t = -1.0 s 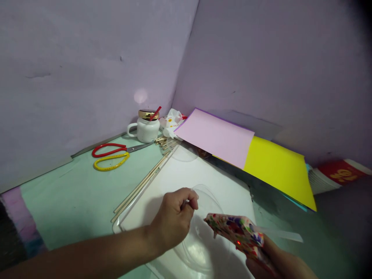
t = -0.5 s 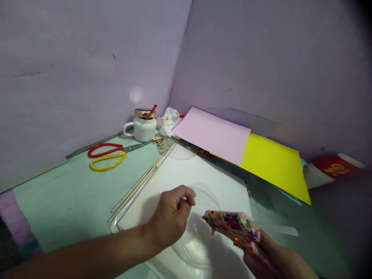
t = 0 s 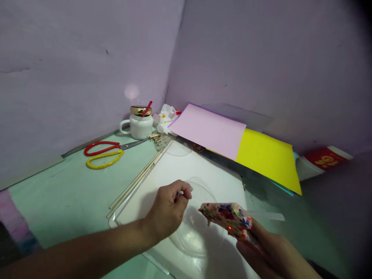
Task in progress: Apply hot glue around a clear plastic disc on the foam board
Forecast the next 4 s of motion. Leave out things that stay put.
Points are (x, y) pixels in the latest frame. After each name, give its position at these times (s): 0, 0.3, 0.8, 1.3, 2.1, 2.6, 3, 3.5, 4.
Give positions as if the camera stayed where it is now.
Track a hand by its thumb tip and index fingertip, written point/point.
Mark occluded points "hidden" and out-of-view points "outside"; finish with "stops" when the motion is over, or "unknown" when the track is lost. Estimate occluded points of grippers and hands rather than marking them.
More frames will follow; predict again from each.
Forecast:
clear plastic disc: (193, 212) (193, 212) (194, 212) (194, 212) (193, 212) (193, 213) (192, 212) (191, 211) (226, 202)
left hand: (185, 197)/(188, 199) (188, 198)/(189, 200) (187, 198)/(193, 197) (187, 198)/(194, 196) (186, 199)/(191, 204) (186, 199)/(190, 202) (186, 198)/(190, 201) (187, 195)/(189, 198) (192, 203)/(209, 202)
right hand: (235, 240)/(220, 224) (237, 239)/(221, 217) (235, 237)/(220, 216) (234, 239)/(218, 218) (233, 234)/(221, 216) (234, 242)/(221, 216) (234, 236)/(216, 213) (241, 239)/(227, 214) unknown

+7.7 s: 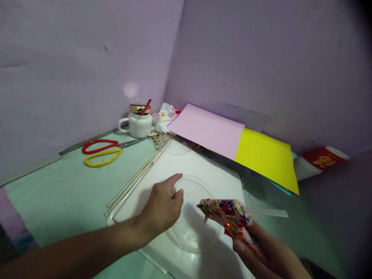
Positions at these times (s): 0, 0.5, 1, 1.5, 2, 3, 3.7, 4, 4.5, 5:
clear plastic disc: (194, 213) (192, 213) (190, 212) stops

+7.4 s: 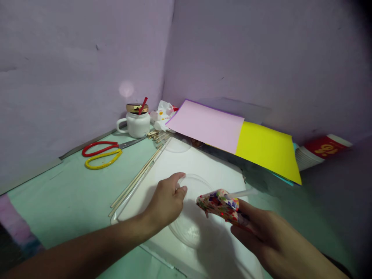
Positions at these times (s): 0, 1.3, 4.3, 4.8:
floral hot glue gun: (221, 204) (225, 194) hidden (218, 199)
clear plastic disc: (191, 210) (190, 194) (186, 196) (186, 196)
left hand: (184, 186)/(185, 174) (187, 171)/(188, 167) (184, 179)/(182, 184) (184, 179)/(182, 185)
right hand: (230, 225)/(213, 207) (230, 215)/(216, 188) unknown

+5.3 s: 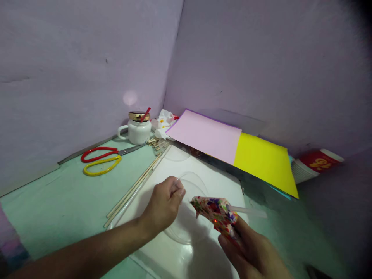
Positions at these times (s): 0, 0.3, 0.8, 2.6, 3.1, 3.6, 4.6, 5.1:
floral hot glue gun: (216, 212) (215, 211) (224, 216) (214, 216) (230, 211) (224, 215) hidden (219, 211)
clear plastic disc: (185, 207) (185, 207) (197, 211) (190, 206) (191, 206) (188, 206) (199, 197) hidden
left hand: (184, 188)/(182, 195) (184, 189)/(181, 196) (184, 192)/(181, 199) (184, 187)/(183, 197) (194, 186)/(192, 193) (192, 186)/(191, 192) (196, 185)/(188, 192) unknown
right hand: (220, 234)/(211, 211) (218, 233)/(210, 210) (222, 240)/(208, 209) (228, 236)/(208, 212) (234, 230)/(220, 212) (230, 234)/(215, 212) unknown

